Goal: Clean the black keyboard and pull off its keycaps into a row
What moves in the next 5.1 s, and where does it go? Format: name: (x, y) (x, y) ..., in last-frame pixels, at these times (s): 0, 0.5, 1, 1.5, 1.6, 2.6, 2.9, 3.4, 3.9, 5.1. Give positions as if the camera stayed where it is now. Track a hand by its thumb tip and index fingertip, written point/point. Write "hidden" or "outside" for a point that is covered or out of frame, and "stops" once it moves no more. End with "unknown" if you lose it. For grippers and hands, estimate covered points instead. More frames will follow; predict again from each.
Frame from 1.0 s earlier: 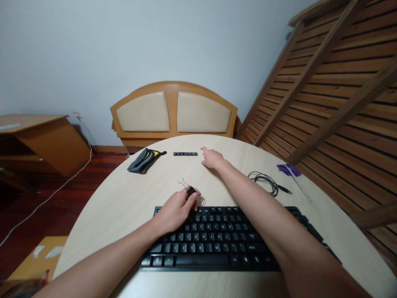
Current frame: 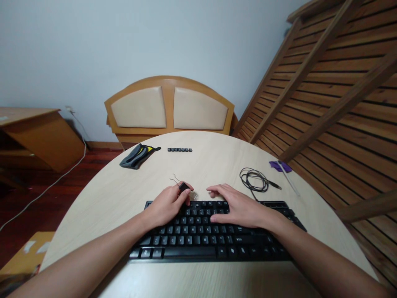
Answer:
black keycap: hidden hidden hidden hidden hidden (197, 205) (197, 205) (197, 205) (197, 205) (205, 198)
left hand: (190, 188)/(192, 197) (190, 190)/(192, 198) (191, 192)/(192, 201) (194, 194)/(197, 198) (196, 196)/(197, 199) (194, 192)/(194, 195) (194, 195)/(194, 194) (193, 194)/(192, 192) (194, 194)/(194, 196) (190, 187)/(193, 192)
right hand: (212, 220)/(207, 192) (212, 220)/(208, 194) (214, 224)/(213, 210) (213, 220)/(208, 209) (212, 219)/(207, 208) (206, 209)/(203, 205) (206, 209)/(202, 205) (206, 209)/(202, 205) (205, 208)/(201, 204) (206, 203)/(202, 200)

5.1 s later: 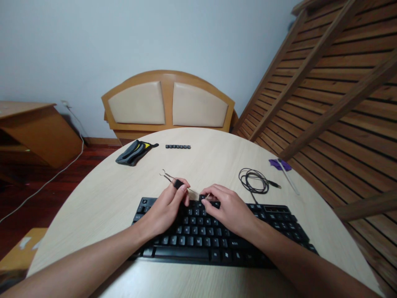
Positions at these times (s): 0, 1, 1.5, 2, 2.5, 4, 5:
black-handled wire keycap puller: (178, 185) (181, 187) (181, 187) (181, 187) (182, 188) (181, 187) (184, 191)
black keycap: (202, 197) (202, 189) (199, 158) (197, 147) (194, 146) stops
left hand: (187, 185)/(191, 191) (188, 186)/(190, 192) (188, 187)/(190, 191) (188, 187)/(190, 191) (189, 187)/(191, 192) (188, 189)/(190, 193) (193, 193)/(194, 196)
right hand: (204, 201)/(200, 199) (205, 191)/(201, 188) (202, 161)/(200, 158) (197, 149)/(199, 145) (196, 148)/(195, 147) (196, 152)/(196, 141) (209, 223)/(202, 204)

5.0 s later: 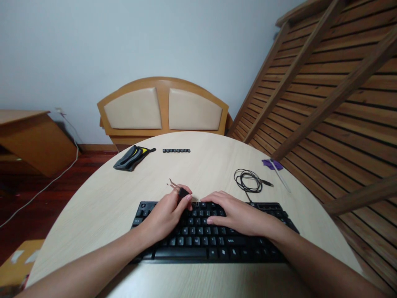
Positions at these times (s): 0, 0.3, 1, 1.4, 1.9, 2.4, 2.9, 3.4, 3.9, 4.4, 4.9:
right hand: (207, 222)/(199, 204) (201, 221)/(195, 203) (199, 209)/(195, 203) (199, 206)/(196, 203) stops

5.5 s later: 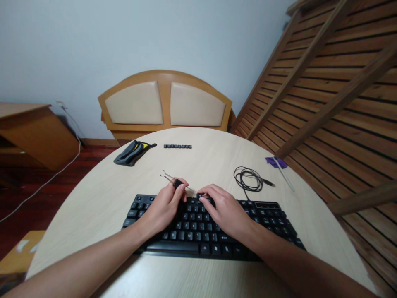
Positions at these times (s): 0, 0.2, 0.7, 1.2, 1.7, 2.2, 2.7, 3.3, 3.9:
black keycap: (200, 195) (200, 194) (201, 177) (199, 145) (196, 145) (193, 145) stops
right hand: (202, 198)/(198, 196) (203, 195)/(198, 193) (204, 179)/(201, 176) (201, 146)/(199, 145) (197, 147)/(196, 146) (194, 147)/(193, 145) (194, 147)/(193, 145) (193, 147)/(192, 145) (204, 158)/(201, 145)

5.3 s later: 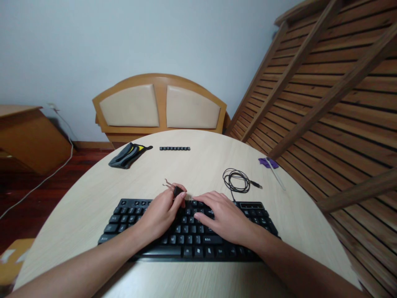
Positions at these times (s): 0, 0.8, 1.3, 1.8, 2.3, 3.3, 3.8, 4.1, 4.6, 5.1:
black keycap: hidden hidden hidden hidden (190, 204) (190, 204) (192, 200) (196, 193) (198, 166) (196, 142)
right hand: (195, 216)/(192, 202) (194, 207)/(191, 202) (196, 205)/(192, 202) (195, 204)/(192, 202) (195, 205)/(192, 202) (196, 205)/(191, 203) (196, 202)/(192, 198) (198, 196)/(195, 193) (201, 170)/(198, 166) (197, 144)/(196, 143)

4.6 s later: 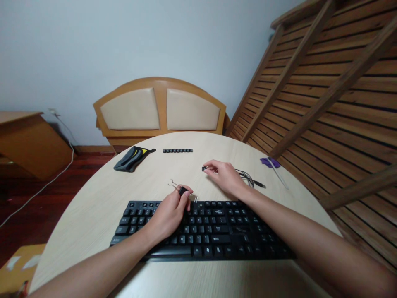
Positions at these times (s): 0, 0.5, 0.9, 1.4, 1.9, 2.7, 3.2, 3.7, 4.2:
black keycap: (203, 168) (199, 144) (197, 150) stops
right hand: (206, 171)/(203, 168) (200, 146)/(198, 145) (197, 151)/(196, 150) (197, 152)/(195, 150) (196, 151)/(194, 149) (199, 155)/(198, 145) (207, 202)/(202, 186) (210, 226)/(201, 202) (203, 215)/(197, 202)

